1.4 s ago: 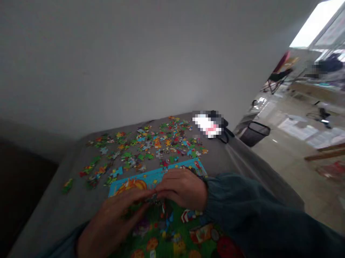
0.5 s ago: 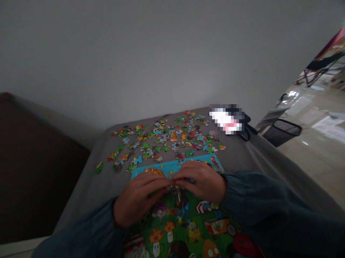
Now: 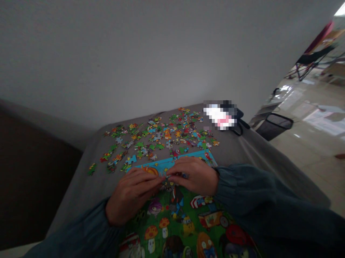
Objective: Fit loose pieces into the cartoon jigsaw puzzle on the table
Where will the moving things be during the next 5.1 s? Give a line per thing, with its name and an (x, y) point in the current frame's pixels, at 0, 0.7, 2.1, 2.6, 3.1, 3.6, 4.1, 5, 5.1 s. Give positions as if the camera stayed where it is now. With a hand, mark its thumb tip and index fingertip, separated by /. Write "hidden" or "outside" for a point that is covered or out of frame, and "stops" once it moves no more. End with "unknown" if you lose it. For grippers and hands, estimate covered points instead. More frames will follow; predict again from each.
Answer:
light blue puzzle piece: (166, 177) (172, 161) (171, 162) (177, 171) (178, 162) stops
left hand: (161, 186)/(166, 181) (168, 167)/(168, 167) (164, 173)/(166, 163) (176, 177)/(174, 174) (172, 176)/(173, 164) (171, 177)/(175, 166) (171, 176)/(175, 166) (151, 166)/(155, 154) (145, 162)/(148, 152)
right hand: (168, 178)/(166, 176) (182, 166)/(176, 163) (178, 168)/(174, 162) (181, 172)/(179, 169) (187, 169)/(182, 167) (189, 176)/(185, 169) (187, 175)/(184, 169) (194, 143)/(193, 143) (202, 132)/(198, 132)

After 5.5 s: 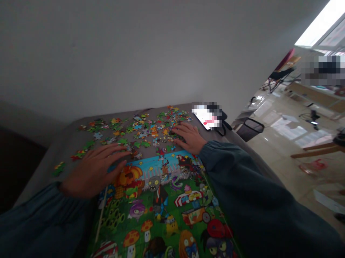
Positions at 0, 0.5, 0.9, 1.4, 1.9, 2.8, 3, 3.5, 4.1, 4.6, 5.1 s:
gray patterned puzzle piece: hidden hidden hidden (129, 153) (128, 152) (126, 154) (125, 156) (154, 177) (148, 180) stops
left hand: (126, 163)/(132, 154) (127, 164)/(133, 154) (119, 159)/(122, 151) (123, 153)/(126, 140) (127, 154)/(125, 145) (123, 155)/(127, 151) (123, 156)/(130, 152) (151, 181)/(155, 177) (141, 182)/(150, 179) (141, 178)/(153, 176) (148, 182)/(153, 174)
right hand: (175, 140)/(172, 131) (178, 137)/(176, 135) (175, 142)/(172, 136) (175, 142)/(174, 139) (177, 142)/(173, 140) (178, 144)/(171, 141) stops

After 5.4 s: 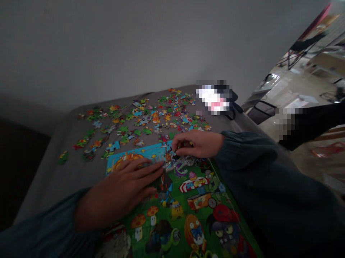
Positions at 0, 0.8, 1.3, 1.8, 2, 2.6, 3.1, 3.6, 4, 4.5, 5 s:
black and green puzzle piece: (175, 156) (172, 156) (172, 155) (172, 156) (173, 155) (173, 155) (172, 147) (171, 144) (174, 147) (172, 216) (160, 225)
left hand: (156, 190)/(166, 172) (168, 198)/(175, 174) (167, 197)/(174, 174) (167, 197)/(174, 174) (167, 196)/(174, 174) (168, 196)/(173, 174) (148, 176)/(156, 157) (128, 154)/(136, 146) (134, 164)/(140, 151) (150, 198)/(163, 166) (151, 199)/(162, 167)
right hand: (176, 153)/(174, 153) (172, 152)/(173, 153) (172, 152)/(173, 153) (172, 152)/(173, 153) (172, 152)/(173, 153) (172, 152)/(173, 153) (171, 147)/(170, 146) (173, 145)/(166, 144) (177, 146)/(169, 146) (172, 219)/(169, 217) (166, 232)/(154, 222)

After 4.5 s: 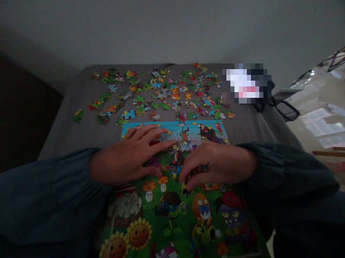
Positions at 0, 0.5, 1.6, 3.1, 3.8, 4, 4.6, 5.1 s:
black and green puzzle piece: (185, 189) (169, 194) stops
dark multicolored puzzle piece: (104, 117) (104, 117) (104, 117) (104, 117) (101, 119) (101, 118) (171, 145) (192, 121)
left hand: (160, 169)/(178, 142) (161, 170)/(176, 143) (161, 172)/(175, 144) (157, 156)/(168, 132) (105, 122)/(101, 117) (105, 120)/(100, 118) (174, 150)/(175, 145) (152, 125)/(153, 121)
right hand: (186, 192)/(182, 189) (175, 201)/(163, 190) (184, 192)/(177, 191) (204, 107)/(201, 110) (198, 114)/(192, 114) (199, 112)/(193, 113) (175, 150)/(175, 147) (196, 127)/(192, 118)

